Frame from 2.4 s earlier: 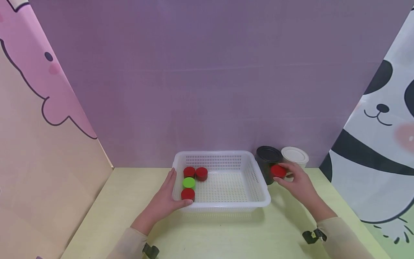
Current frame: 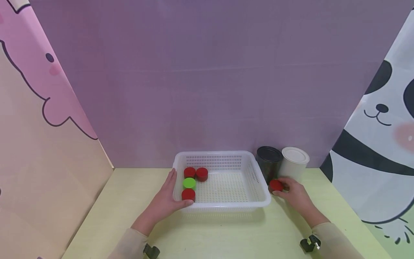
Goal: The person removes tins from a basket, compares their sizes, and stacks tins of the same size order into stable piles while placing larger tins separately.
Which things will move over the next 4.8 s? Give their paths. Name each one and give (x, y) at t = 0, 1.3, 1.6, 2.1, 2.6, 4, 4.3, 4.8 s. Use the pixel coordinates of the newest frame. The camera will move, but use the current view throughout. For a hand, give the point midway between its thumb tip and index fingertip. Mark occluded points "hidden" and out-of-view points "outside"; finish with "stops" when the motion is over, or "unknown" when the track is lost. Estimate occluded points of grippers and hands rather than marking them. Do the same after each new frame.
right hand: (280, 185) (282, 174) (276, 167) (249, 159) (225, 160) (209, 168) (209, 169) (209, 173)

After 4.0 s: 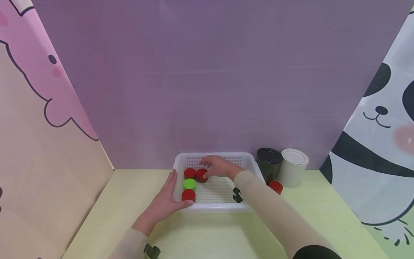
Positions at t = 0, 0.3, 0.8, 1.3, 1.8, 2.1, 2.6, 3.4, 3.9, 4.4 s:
small red-lidded tin: (202, 176) (202, 176) (202, 175) (203, 175) (204, 171) (207, 169) (214, 166) (228, 170) (239, 169) (248, 168)
right hand: (209, 169) (209, 171) (209, 174) (209, 175) (211, 170) (213, 169) (220, 166) (233, 169) (244, 167) (253, 166)

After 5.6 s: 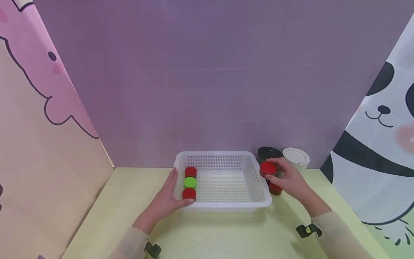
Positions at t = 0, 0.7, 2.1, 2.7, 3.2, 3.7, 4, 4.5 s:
small red-lidded tin: (268, 170) (275, 172) (278, 181) stops
right hand: (272, 167) (279, 169) (283, 176) (283, 176) (283, 176) (283, 173) (283, 171) (276, 165)

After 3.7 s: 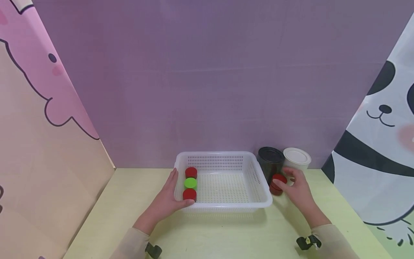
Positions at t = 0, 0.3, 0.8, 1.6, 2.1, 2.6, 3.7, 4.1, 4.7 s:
right hand: (284, 173) (284, 171) (276, 165) (243, 160) (227, 159) (216, 157) (201, 166) (199, 168) (199, 170)

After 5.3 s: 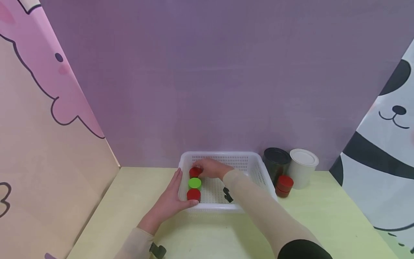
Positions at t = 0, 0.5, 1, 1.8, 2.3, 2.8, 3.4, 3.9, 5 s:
small red-lidded tin: (195, 173) (196, 173) (199, 170) (209, 167) (215, 169) (220, 169) (233, 166) (246, 165) (275, 169)
right hand: (203, 172) (205, 171) (207, 170) (217, 167) (223, 168) (227, 168) (239, 164) (251, 162) (280, 164)

